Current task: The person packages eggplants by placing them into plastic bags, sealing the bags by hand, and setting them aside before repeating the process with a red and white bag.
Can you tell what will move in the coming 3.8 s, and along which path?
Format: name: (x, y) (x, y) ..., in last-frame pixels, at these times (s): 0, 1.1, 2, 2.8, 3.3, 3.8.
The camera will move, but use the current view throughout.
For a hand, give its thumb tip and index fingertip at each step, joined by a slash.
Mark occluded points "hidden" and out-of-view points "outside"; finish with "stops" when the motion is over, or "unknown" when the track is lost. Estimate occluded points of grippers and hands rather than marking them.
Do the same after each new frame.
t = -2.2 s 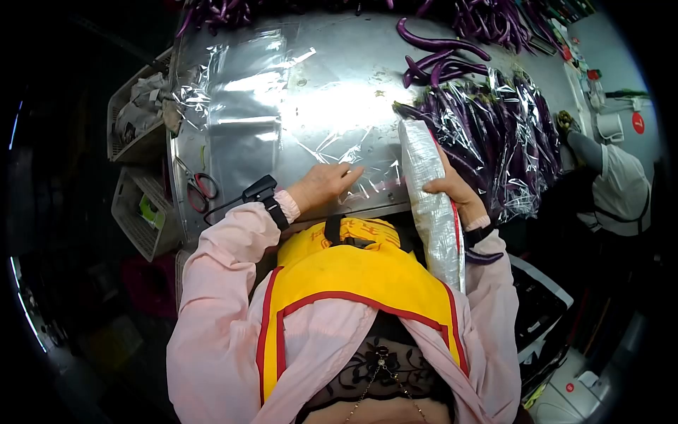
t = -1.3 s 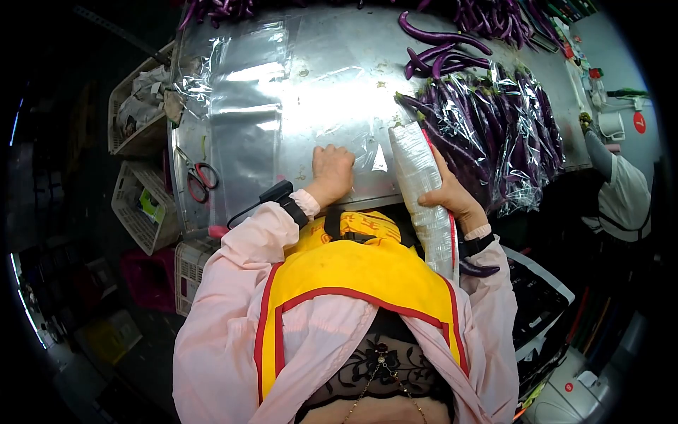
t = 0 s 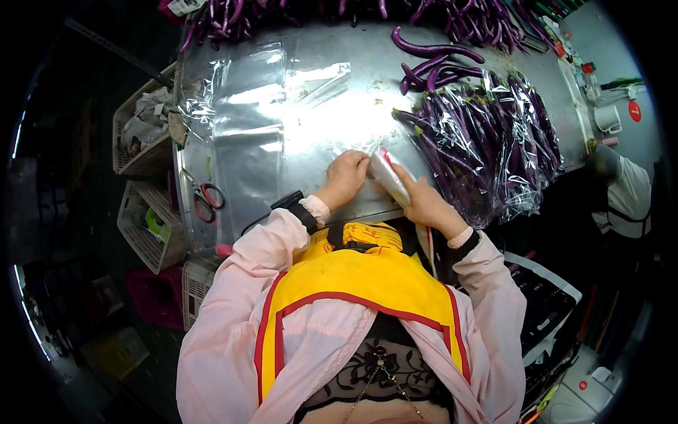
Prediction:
red and white wrapping sleeve: (404, 195) (380, 177) (375, 157) (364, 147) stops
left hand: (367, 159)/(367, 156) (380, 156)/(379, 152) (364, 123)/(366, 122) (370, 147)/(386, 150) (372, 163)/(369, 154) (364, 163)/(363, 160)
right hand: (411, 204)/(395, 161) (388, 206)/(391, 179) (388, 178)/(396, 170) (382, 187)/(390, 146) (390, 164)/(384, 152) (399, 167)/(403, 157)

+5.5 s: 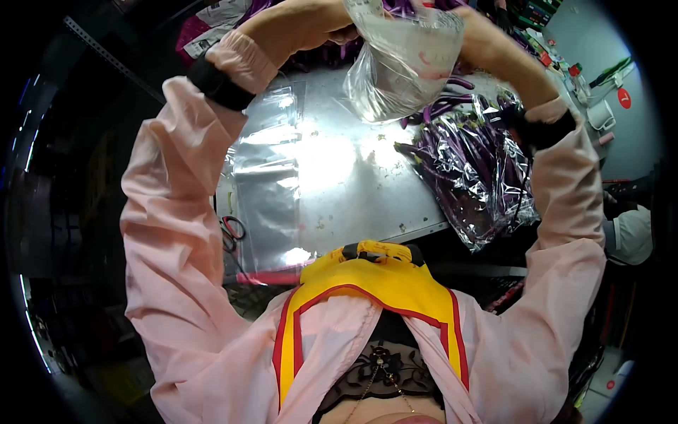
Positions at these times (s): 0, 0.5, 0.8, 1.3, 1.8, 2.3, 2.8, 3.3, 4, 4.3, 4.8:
red and white wrapping sleeve: (408, 48) (405, 113) (401, 152) (393, 207) (396, 220) (548, 165) (475, 135) (414, 141) stops
clear plastic bag: (397, 64) (382, 112) (375, 132) (367, 157) (370, 166) (366, 164) (367, 164) (368, 166) (373, 176) stops
bunch of purple eggplants: (400, 13) (376, 72) (365, 99) (353, 132) (360, 141) (359, 144) (361, 146) (359, 145) (358, 146) (359, 148) (358, 152)

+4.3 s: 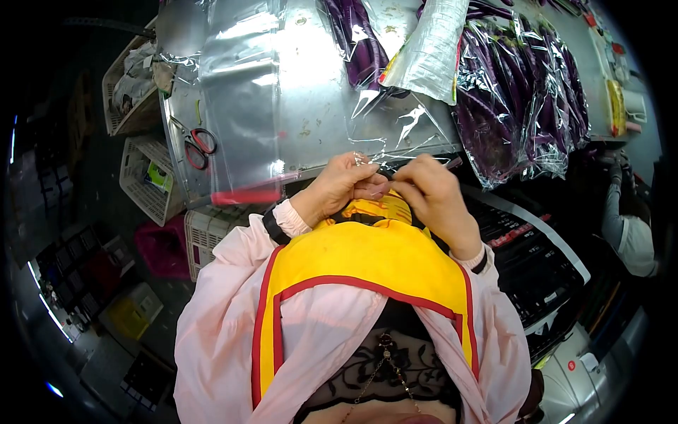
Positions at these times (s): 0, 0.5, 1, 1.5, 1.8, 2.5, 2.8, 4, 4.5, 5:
clear plastic bag: (373, 76) (370, 77) (366, 73) (357, 71) (346, 75) (343, 72) (343, 65) (342, 45) (334, 42) outside
bunch of purple eggplants: (358, 38) (357, 42) (352, 34) (350, 36) (345, 50) (344, 53) (343, 50) (343, 38) (334, 37) outside
left hand: (376, 161)/(377, 165) (374, 164)/(378, 168) (358, 157)/(359, 163) (334, 117)/(330, 126) (308, 125)/(307, 133) (300, 128)/(303, 125) (314, 154)/(316, 131) (327, 44)/(314, 49) (327, 62)/(328, 63) (408, 64)/(388, 3)
right hand: (404, 181)/(407, 173) (383, 192)/(390, 185) (468, 236)/(473, 236) (433, 119)/(417, 144) (384, 115)/(379, 139) (387, 126)/(389, 133) (392, 121)/(382, 111) (368, 61)/(375, 70) (357, 62)/(373, 63) (464, 66)/(456, 34)

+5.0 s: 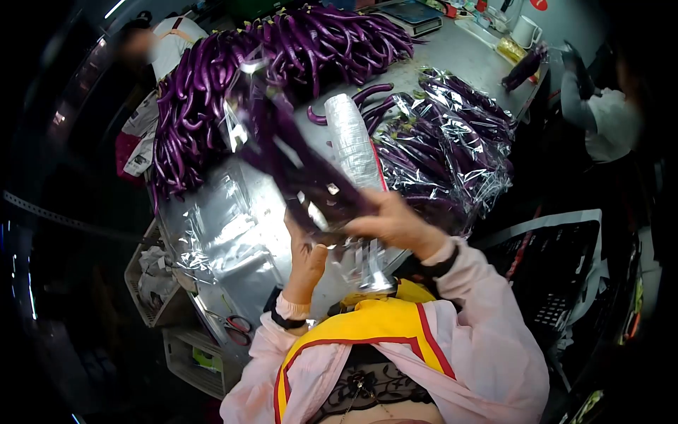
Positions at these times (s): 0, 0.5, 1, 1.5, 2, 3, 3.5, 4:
red and white wrapping sleeve: (354, 154) (358, 167) (359, 178) (349, 180) (344, 204) (322, 231) (296, 225) (303, 234)
clear plastic bag: (302, 170) (460, 87) (460, 104) (460, 104) (460, 104) hidden hidden hidden
bunch of purple eggplants: (300, 167) (460, 87) (460, 104) (460, 104) (460, 104) hidden hidden hidden
bunch of purple eggplants: (369, 106) (369, 106) (369, 106) (369, 106) (360, 117) (362, 114) (374, 120) (438, 164)
left hand: (330, 237)/(303, 198) (362, 190)/(340, 192) (357, 203)/(350, 209) (357, 210)/(351, 204) (338, 252)/(336, 251) (367, 124)/(356, 111) (320, 196)/(329, 182) (308, 209)/(309, 206)
right hand: (355, 221)/(344, 198) (489, 104)/(481, 88) (403, 196)/(394, 172) (369, 128)/(370, 122) (363, 136)/(375, 130) (355, 102)/(357, 110) (383, 98)/(357, 99) (459, 148)/(414, 125)

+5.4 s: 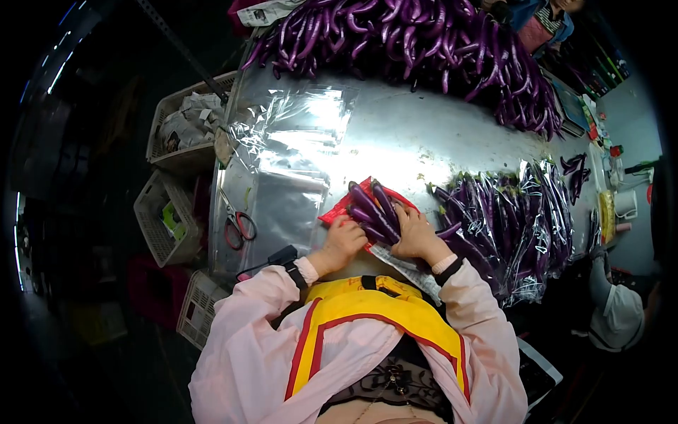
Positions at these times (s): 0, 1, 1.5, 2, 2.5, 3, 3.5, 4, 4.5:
red and white wrapping sleeve: (383, 233) (386, 243) (383, 242) (389, 243) (390, 246) (393, 249) (398, 250) (393, 245) (389, 245)
bunch of purple eggplants: (383, 217) (383, 233) (388, 240) (389, 244) (394, 254) (394, 253) (405, 252) (397, 245) (400, 248)
left hand: (364, 243)/(368, 240) (340, 241)/(343, 236) (341, 237)/(343, 232) (348, 234)/(350, 230) (363, 233)/(373, 219) (358, 239)/(359, 232) (357, 239)/(358, 231) (361, 235)/(362, 228) (368, 225)/(368, 220)
right hand: (398, 246)/(404, 203) (409, 255)/(404, 234) (410, 261)/(410, 237) (402, 254)/(389, 232) (394, 257)/(391, 240) (411, 274)/(420, 262) (428, 245)/(425, 239) (410, 249)/(417, 232) (402, 222)/(410, 213)

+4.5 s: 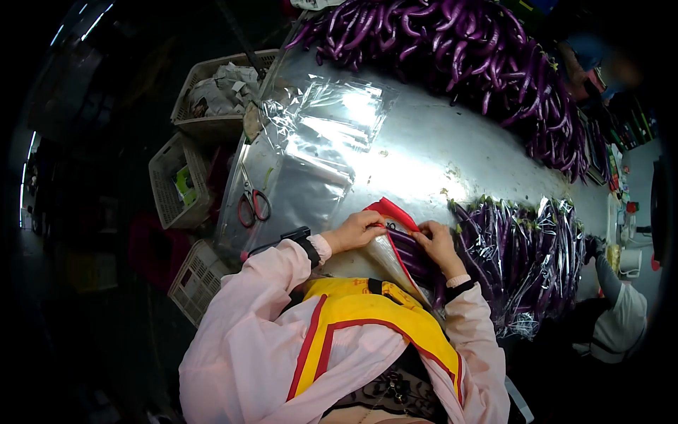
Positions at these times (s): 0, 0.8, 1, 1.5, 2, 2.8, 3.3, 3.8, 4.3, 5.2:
red and white wrapping sleeve: (399, 252) (393, 248) (387, 251) (391, 255) (388, 255) (388, 255) (389, 257) (450, 263) (454, 283) (456, 293)
bunch of purple eggplants: (411, 258) (409, 256) (403, 260) (395, 255) hidden hidden hidden hidden (477, 327) (484, 316)
clear plastic bag: hidden hidden hidden hidden hidden (318, 176) (311, 185) (385, 202) (398, 209) (426, 205)
left hand: (385, 228)/(386, 224) (390, 222)/(379, 213) (383, 225)/(370, 219) (369, 216)/(367, 215) (367, 208)/(364, 212) (326, 223)/(326, 210) (301, 215)/(299, 213) (385, 218)/(392, 212) (377, 243)/(385, 238) (399, 241)/(413, 237)
right hand: (418, 232)/(427, 225) (409, 230)/(414, 225) (400, 229)/(399, 219) (395, 231)/(389, 221) (389, 244)/(375, 231) (392, 273)/(381, 239) (397, 265)/(379, 237) (452, 263)/(461, 224) (460, 279)/(461, 248) (460, 292)/(465, 272)

